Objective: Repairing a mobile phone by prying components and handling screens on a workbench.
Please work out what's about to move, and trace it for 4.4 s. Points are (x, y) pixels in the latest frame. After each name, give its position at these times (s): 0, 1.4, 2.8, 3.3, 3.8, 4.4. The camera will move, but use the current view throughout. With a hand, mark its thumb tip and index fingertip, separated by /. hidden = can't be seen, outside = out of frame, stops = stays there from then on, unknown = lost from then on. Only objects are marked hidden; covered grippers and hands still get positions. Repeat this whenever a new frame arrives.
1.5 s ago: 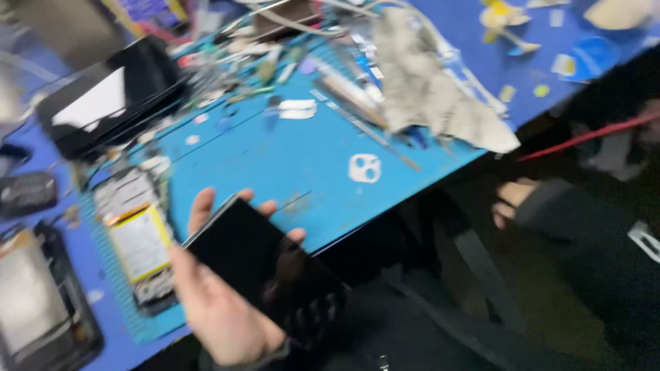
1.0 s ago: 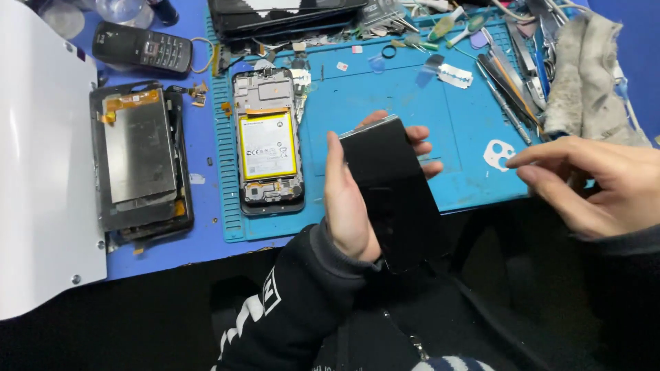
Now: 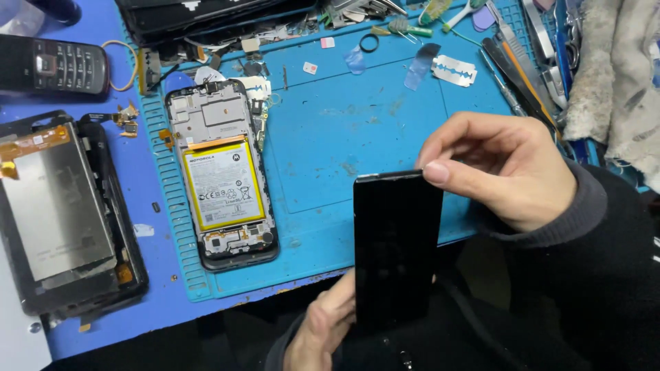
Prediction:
black smartphone: (396, 247) (424, 242) (389, 230) (390, 222) (396, 226) (394, 227)
metal pry tool with flat blade: (504, 88) (504, 88) hidden (541, 189) (515, 223) (508, 233)
left hand: (318, 306)/(376, 256) (412, 289)/(427, 254) (397, 278)/(403, 246) (399, 254)/(405, 237) (406, 258)/(414, 236) (406, 250)/(417, 230)
right hand: (434, 167)/(428, 163) (443, 199)/(439, 176) unknown

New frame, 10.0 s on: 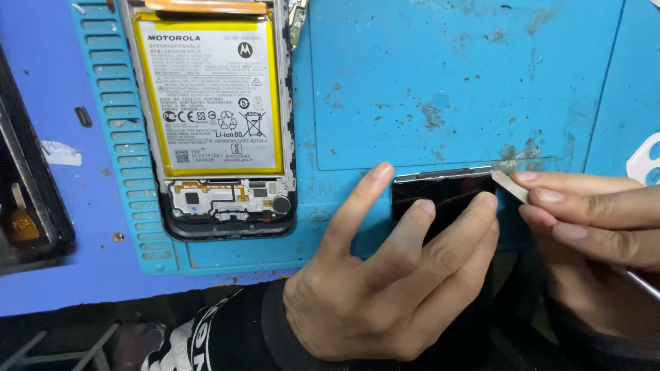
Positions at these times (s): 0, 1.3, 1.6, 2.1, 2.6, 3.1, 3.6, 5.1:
right hand: (540, 208)/(544, 209) (544, 219)/(547, 206) (540, 211)/(543, 209) (536, 207)/(541, 207) (533, 209)/(539, 204) (538, 206)/(544, 204) (534, 203)/(539, 209) (527, 203)/(535, 218)

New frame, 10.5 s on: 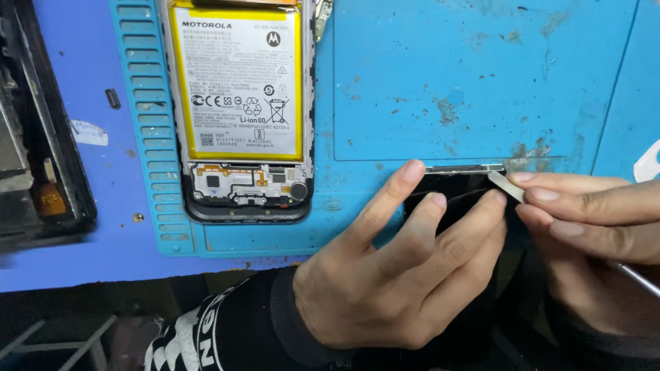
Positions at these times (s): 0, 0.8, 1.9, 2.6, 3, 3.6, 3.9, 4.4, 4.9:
right hand: (533, 207)/(539, 201) (532, 206)/(539, 212) (528, 209)/(535, 220) (528, 207)/(534, 213) (527, 209)/(533, 211) (528, 210)/(534, 213) (528, 211)/(536, 215) (528, 208)/(536, 222) (528, 206)/(538, 222)

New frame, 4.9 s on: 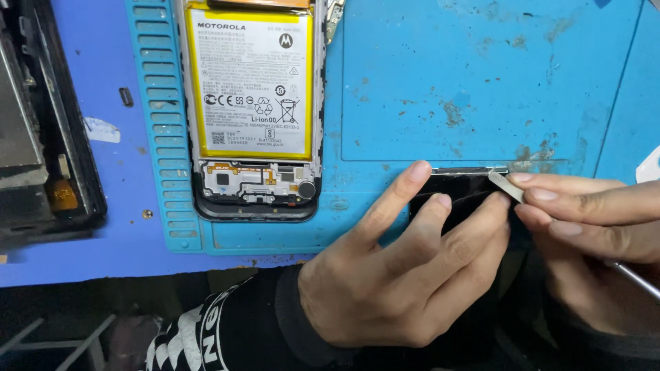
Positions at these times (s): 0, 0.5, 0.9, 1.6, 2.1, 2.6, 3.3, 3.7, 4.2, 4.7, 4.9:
metal pry tool with flat blade: (575, 234) (581, 235) (572, 238) (573, 239) (576, 235) (577, 234) (580, 233) (584, 220) (580, 225) stops
right hand: (530, 207)/(540, 223) (535, 208)/(542, 221) (533, 212)/(540, 224) (528, 211)/(546, 226) (526, 208)/(550, 222) (523, 207)/(545, 221) (528, 208)/(547, 217) (549, 203)/(582, 212) (531, 200)/(555, 215) (531, 197)/(553, 222) (529, 198)/(552, 222)

